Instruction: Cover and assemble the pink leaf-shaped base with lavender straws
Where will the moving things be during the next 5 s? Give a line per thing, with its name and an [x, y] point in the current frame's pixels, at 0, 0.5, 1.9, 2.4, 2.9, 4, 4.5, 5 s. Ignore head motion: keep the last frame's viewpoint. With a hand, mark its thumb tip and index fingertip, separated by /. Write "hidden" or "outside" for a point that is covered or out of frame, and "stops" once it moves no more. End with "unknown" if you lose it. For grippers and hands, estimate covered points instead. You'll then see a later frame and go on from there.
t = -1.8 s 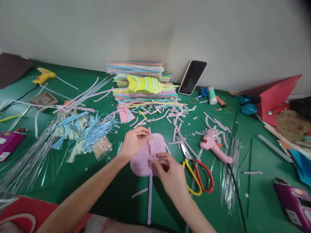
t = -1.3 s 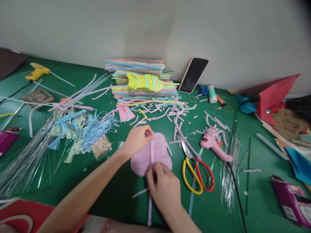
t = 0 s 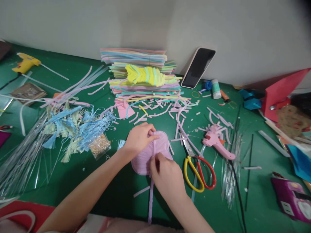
pink leaf-shaped fan base with handle: [151, 155] [152, 156] [177, 106] [160, 117] [166, 121] [152, 150] stops
long lavender pipe cleaner: hidden hidden hidden hidden hidden hidden [178, 80] [263, 56]
short lavender pipe cleaner piece: [155, 147] [177, 155] hidden hidden hidden [175, 144] stops
left hand: [158, 136]/[155, 134] [156, 139]/[151, 132] [132, 109]/[139, 105] [158, 126]/[156, 124] [163, 132]/[162, 133] [156, 135]/[151, 136] [161, 89]/[167, 85] [156, 91]/[165, 89]
right hand: [154, 158]/[155, 166] [177, 148]/[181, 155] [176, 132]/[167, 137] [162, 144]/[156, 144] [165, 139]/[162, 139] [178, 105]/[177, 106] [177, 79]/[179, 77] outside

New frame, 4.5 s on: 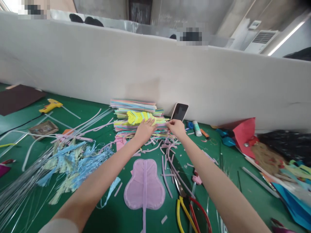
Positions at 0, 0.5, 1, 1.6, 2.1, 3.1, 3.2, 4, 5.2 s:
pink leaf-shaped fan base with handle: [144, 186] [144, 186] [144, 186] [144, 186] [145, 197] [160, 198] [161, 198] [161, 197] [154, 196]
long lavender pipe cleaner: [167, 122] [216, 115] [197, 144] [163, 195] [163, 158] [179, 169] [180, 167] [179, 168] [169, 164]
left hand: [155, 130]/[159, 126] [151, 130]/[158, 129] [174, 168]/[175, 162] [156, 198]/[148, 207] [150, 173]/[145, 164] [168, 174]/[166, 170] [169, 175]/[167, 170] [165, 165]/[165, 169] [160, 165]/[159, 167]
right hand: [166, 122]/[168, 120] [245, 112]/[243, 115] unknown

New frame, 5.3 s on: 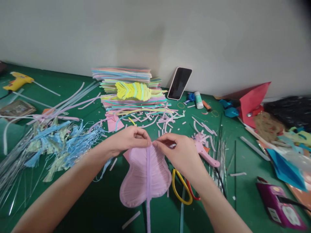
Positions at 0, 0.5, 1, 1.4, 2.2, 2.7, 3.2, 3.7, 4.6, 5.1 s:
long lavender pipe cleaner: [160, 144] [161, 152] [155, 145] [173, 183] [178, 180] [173, 139] [164, 140] [162, 141] [171, 176] [172, 180]
left hand: [152, 145]/[152, 145] [150, 150]/[148, 149] [150, 149]/[146, 149] [149, 150]/[149, 149] [150, 148]/[151, 145] [155, 150]/[152, 145] [156, 149]/[153, 147] [151, 146]/[153, 146] [152, 144]/[153, 145] [149, 144]/[151, 145]
right hand: [155, 142]/[155, 144] [160, 146]/[161, 149] [158, 145]/[161, 156] [156, 147]/[157, 152] [160, 144]/[159, 148] [177, 142]/[176, 143] [172, 141]/[170, 145] [171, 142]/[170, 146] [161, 145]/[164, 147] [160, 154]/[163, 157]

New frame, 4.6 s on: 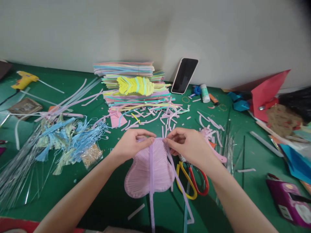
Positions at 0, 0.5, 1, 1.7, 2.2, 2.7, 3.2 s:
pink leaf-shaped fan base with handle: [150, 169] [149, 169] [149, 169] [146, 167] [144, 165] stops
long lavender pipe cleaner: [175, 172] [176, 175] [166, 182] [158, 180] [162, 188] [160, 165] [162, 157]
left hand: [155, 140]/[156, 140] [152, 139]/[154, 140] [152, 139]/[154, 140] [150, 139]/[149, 140] [146, 138]/[146, 138] stops
right hand: [164, 140]/[167, 143] [164, 149]/[167, 152] [162, 149]/[165, 154] [160, 151]/[158, 142] [160, 161]/[157, 151] [162, 162]/[156, 149] [168, 158]/[161, 147]

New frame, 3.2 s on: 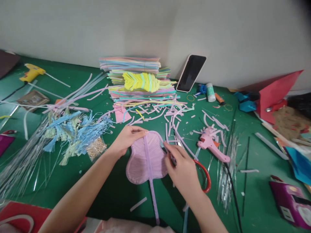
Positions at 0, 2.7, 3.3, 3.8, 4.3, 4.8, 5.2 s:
pink leaf-shaped fan base with handle: [148, 159] [145, 162] [145, 167] [145, 166] [144, 163] stops
pink hot glue gun: [211, 146] outside [225, 160] [214, 161] [205, 160] [206, 161] [202, 159]
long lavender pipe cleaner: [165, 153] [168, 143] stops
left hand: [149, 133]/[149, 134] [156, 146]/[156, 141] [160, 155]/[157, 147] [161, 158]/[156, 153] [161, 157]/[154, 153] [161, 156]/[155, 150] [159, 156]/[153, 151]
right hand: [171, 154]/[164, 143] outside [211, 155]/[198, 155] [195, 168]/[194, 171] [189, 165]/[185, 166] [190, 165]/[186, 166] [185, 164]/[179, 157]

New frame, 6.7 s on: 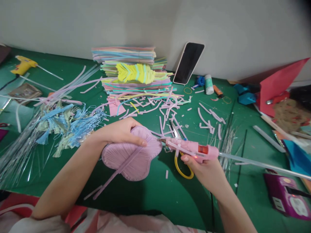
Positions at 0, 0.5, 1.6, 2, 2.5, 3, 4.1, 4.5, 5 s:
pink leaf-shaped fan base with handle: [132, 154] [131, 153] [131, 150] [131, 151] [130, 149] [130, 151] [108, 143] [118, 145] [132, 144]
pink hot glue gun: [192, 151] [192, 152] [194, 152] [192, 152] [191, 154] [192, 152] [205, 135] [205, 139] [205, 139]
long lavender pipe cleaner: [156, 133] [156, 133] [156, 133] [156, 133] [156, 133] [156, 133] [156, 133] [160, 123] [148, 87]
left hand: [149, 146]/[144, 141] [148, 145]/[143, 140] [145, 140]/[138, 137] [146, 140]/[138, 137] [145, 139]/[137, 135] [145, 140]/[138, 137] [121, 126]/[121, 123] [128, 129]/[129, 125] [138, 123]/[136, 122]
right hand: [179, 154]/[172, 146] [179, 155]/[172, 147] [180, 154]/[174, 148] [179, 153]/[175, 149] [178, 156]/[175, 151] [179, 154]/[176, 151] [196, 135]/[198, 125] [159, 113]/[157, 116] [166, 86]/[163, 88]

